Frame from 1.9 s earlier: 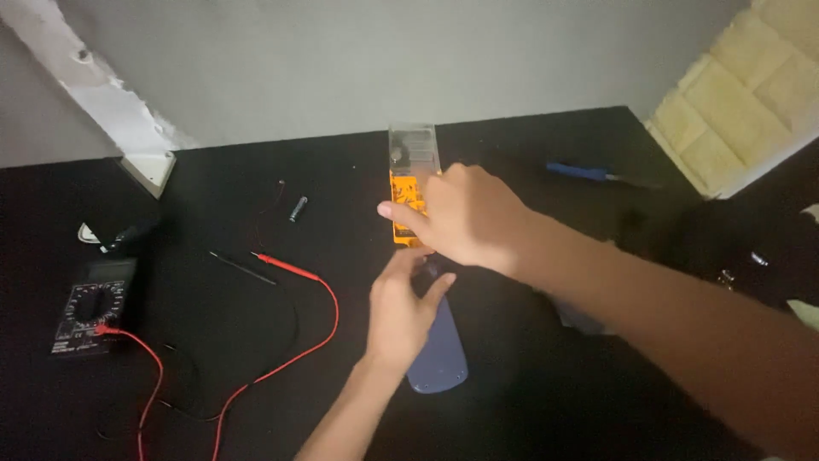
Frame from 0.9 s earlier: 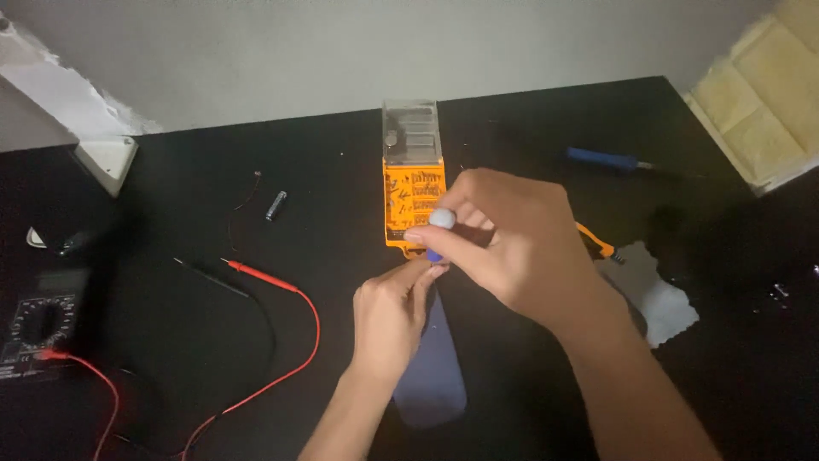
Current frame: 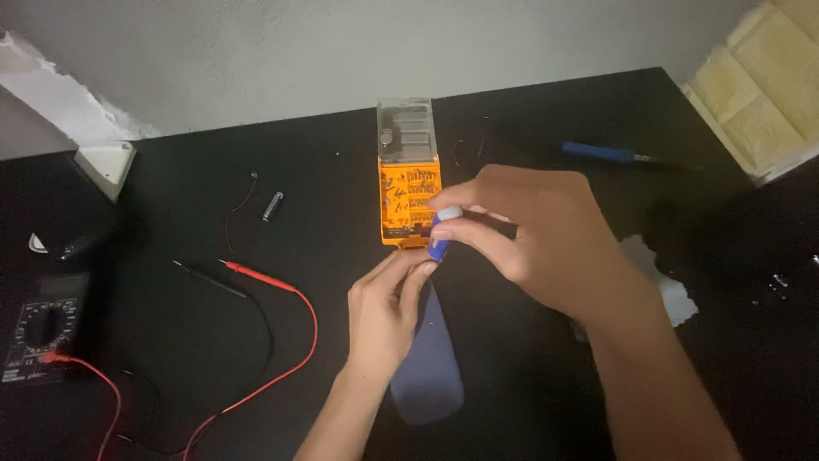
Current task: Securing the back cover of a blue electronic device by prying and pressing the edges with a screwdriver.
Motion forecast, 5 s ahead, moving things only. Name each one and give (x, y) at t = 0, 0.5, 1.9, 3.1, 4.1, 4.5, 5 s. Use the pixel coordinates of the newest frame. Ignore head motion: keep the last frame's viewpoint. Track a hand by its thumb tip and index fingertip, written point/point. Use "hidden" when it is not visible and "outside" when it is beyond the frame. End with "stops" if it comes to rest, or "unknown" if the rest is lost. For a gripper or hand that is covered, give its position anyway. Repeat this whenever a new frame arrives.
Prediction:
blue and gray screwdriver: (439, 245) (438, 247) (439, 249) (466, 203) (452, 211) (455, 210) (470, 212)
left hand: (429, 265)/(436, 262) (428, 264)/(438, 262) (429, 264)/(436, 264) (380, 251)/(381, 245) (367, 248)/(371, 241) (368, 248)/(371, 239) (378, 252)/(386, 246)
right hand: (439, 229)/(435, 214) (433, 234)/(447, 220) (444, 232)/(444, 221) (455, 204)/(473, 176) (446, 212)/(462, 187) (449, 212)/(463, 188) (469, 197)/(482, 169)

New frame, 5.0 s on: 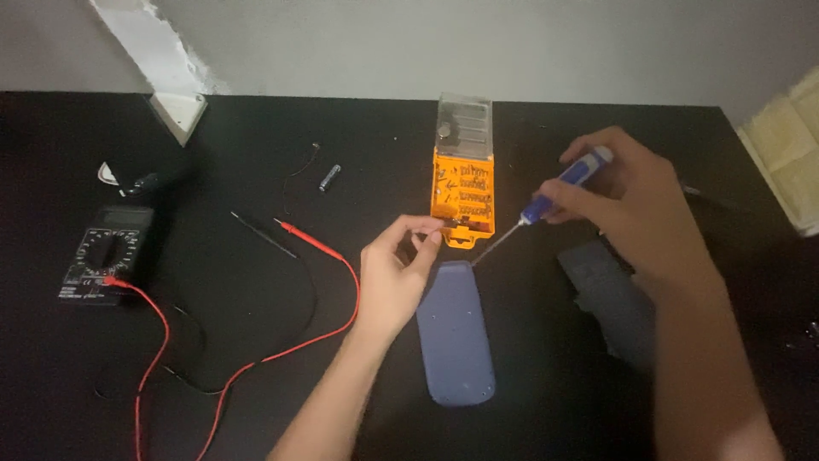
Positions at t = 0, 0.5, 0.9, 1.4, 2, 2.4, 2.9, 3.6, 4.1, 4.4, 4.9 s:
blue and gray screwdriver: (541, 206) (575, 258) (603, 374) (579, 396) (582, 394) (578, 391) (578, 398) (575, 395) stops
left hand: (435, 233)/(443, 228) (459, 319)/(468, 289) (460, 385)/(471, 336) (459, 389)/(486, 358) (476, 385)/(480, 354) (480, 390)/(483, 359) (466, 410)/(490, 388) (471, 409)/(492, 385) (470, 407)/(491, 383) stops
right hand: (544, 191)/(560, 167) (580, 238)/(597, 211) (631, 353)/(646, 337) (614, 375)/(625, 357) (617, 373)/(622, 364) (617, 374)/(611, 364) (620, 373)/(609, 368) (615, 368)/(612, 373) (612, 364)/(609, 369) stops

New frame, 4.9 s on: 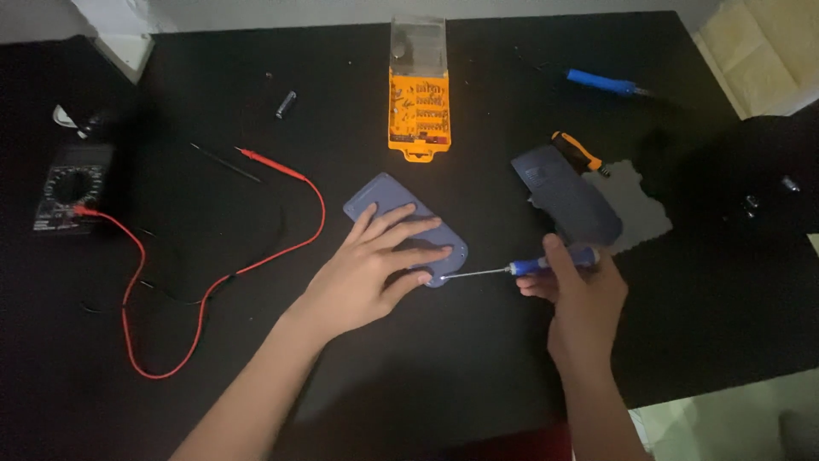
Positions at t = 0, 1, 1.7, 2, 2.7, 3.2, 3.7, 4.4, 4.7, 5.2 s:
blue calculator: (407, 229) (408, 226) (407, 225) (406, 227) (405, 226) (404, 226) (407, 227) (406, 238) (404, 248) (392, 234)
blue and gray screwdriver: (522, 268) (523, 271) (523, 269) (523, 268) (529, 283) (527, 282) (488, 274) (484, 258) (487, 262) (484, 236)
left hand: (428, 279)/(444, 260) (427, 277)/(448, 254) (428, 275)/(448, 255) (426, 276)/(447, 257) (426, 276)/(446, 254) (425, 277)/(446, 254) (428, 291)/(447, 254) (427, 305)/(458, 243) (433, 278)/(466, 255) (441, 251)/(452, 239)
right hand: (550, 234)/(553, 247) (555, 245)/(563, 250) (554, 242)/(559, 247) (555, 240)/(555, 248) (559, 265)/(585, 262) (556, 263)/(579, 265) (489, 305)/(501, 266) (495, 275)/(477, 253) (504, 281)/(479, 258) (501, 254)/(480, 236)

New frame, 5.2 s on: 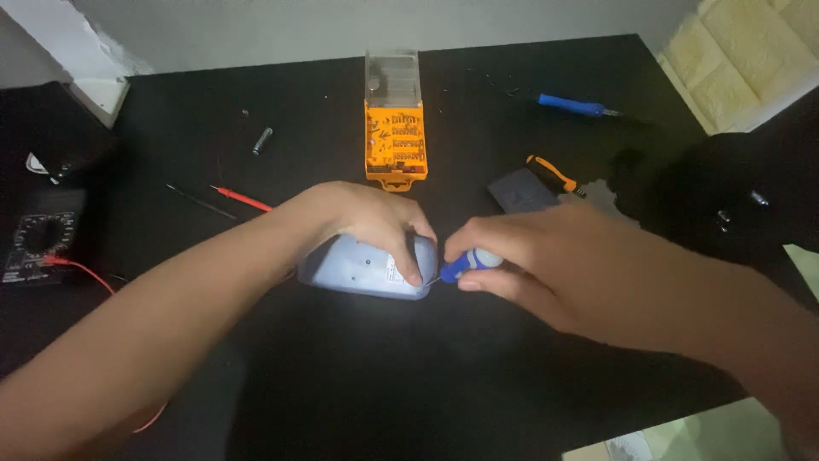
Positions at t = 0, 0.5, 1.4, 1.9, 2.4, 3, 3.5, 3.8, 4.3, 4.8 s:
blue calculator: (369, 266) (357, 271) (351, 272) (351, 275) (352, 276) (353, 276) (353, 278) (353, 279) (362, 282) (370, 254)
blue and gray screwdriver: (454, 269) (438, 210) (444, 238) (444, 222) (443, 245) (443, 242) (456, 254) (447, 247) (476, 253) (510, 292)
left hand: (417, 282)/(430, 267) (412, 256)/(421, 251) (417, 239)/(414, 248) (416, 247)/(411, 251) (420, 241)/(410, 253) (419, 241)/(408, 249) (417, 244)/(411, 250) (417, 243)/(410, 252) (418, 236)/(409, 238) (409, 238)/(396, 238)
right hand: (471, 287)/(451, 267) (440, 201)/(440, 199) (479, 248)/(439, 237) (438, 253)/(476, 204) (454, 270)/(479, 241) (441, 264)/(472, 236) (530, 248)/(489, 254) (439, 236)/(497, 238) (477, 273)/(503, 264) (504, 304)/(494, 324)

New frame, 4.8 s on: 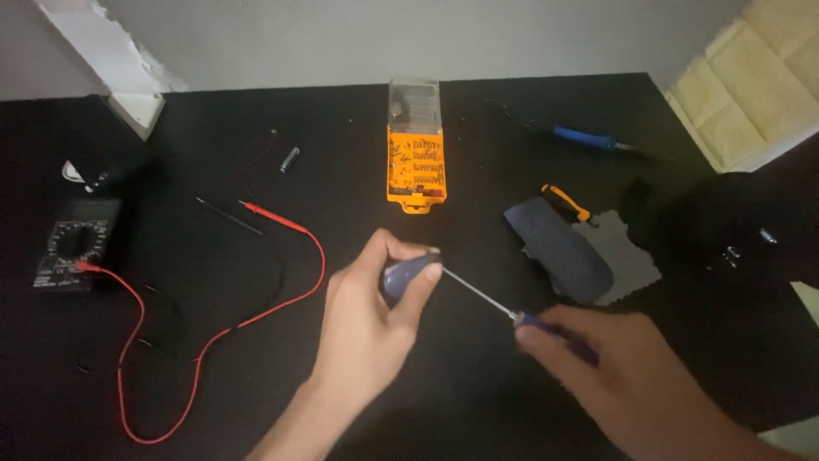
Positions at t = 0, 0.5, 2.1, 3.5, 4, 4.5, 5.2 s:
blue calculator: (398, 282) (400, 332) (419, 383) (427, 386) (425, 375) (432, 367) (427, 359)
blue and gray screwdriver: (529, 323) (520, 392) hidden (541, 454) (538, 448) (527, 440) (527, 418)
left hand: (436, 268)/(423, 267) (425, 325)/(415, 323) (456, 372)/(437, 379) (467, 385)/(445, 385) (461, 368)/(439, 375) (464, 371)/(445, 366) (461, 363)/(439, 363)
right hand: (523, 335)/(512, 354) (506, 407)/(529, 405) unknown

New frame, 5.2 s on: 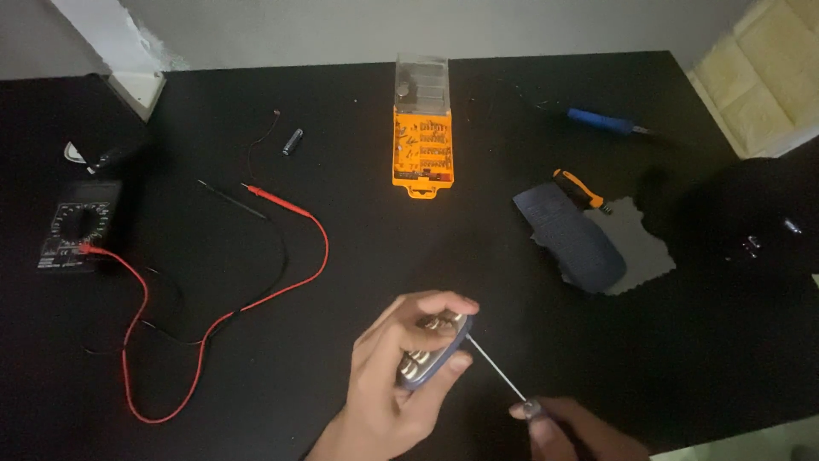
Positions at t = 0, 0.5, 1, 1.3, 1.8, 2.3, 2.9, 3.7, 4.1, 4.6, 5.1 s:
blue calculator: (429, 351) (436, 317) (432, 315) (428, 316) (430, 312) (434, 313) (414, 304) (418, 300) (430, 310) (423, 305) (433, 305)
blue and gray screwdriver: (531, 408) (528, 379) (525, 381) (522, 382) (525, 380) (527, 379) (513, 370) (518, 370) (530, 378) stops
left hand: (464, 356)/(441, 355) (467, 325)/(445, 321) (461, 324)/(438, 321) (459, 323)/(435, 321) (463, 317)/(452, 296) (461, 317)/(459, 297) (444, 302)/(444, 287) (446, 303)/(445, 286) (461, 311)/(459, 296) (457, 309)/(454, 290) (463, 308)/(461, 295)
right hand: (519, 422)/(523, 401) (522, 399)/(527, 389) (482, 420)/(495, 371) (529, 395)/(519, 404) (510, 401)/(535, 374) (519, 381)/(527, 364) (521, 379)/(517, 375) (536, 377)/(511, 385) (543, 365)/(518, 397) (510, 345)/(504, 330) (537, 371)/(510, 387)

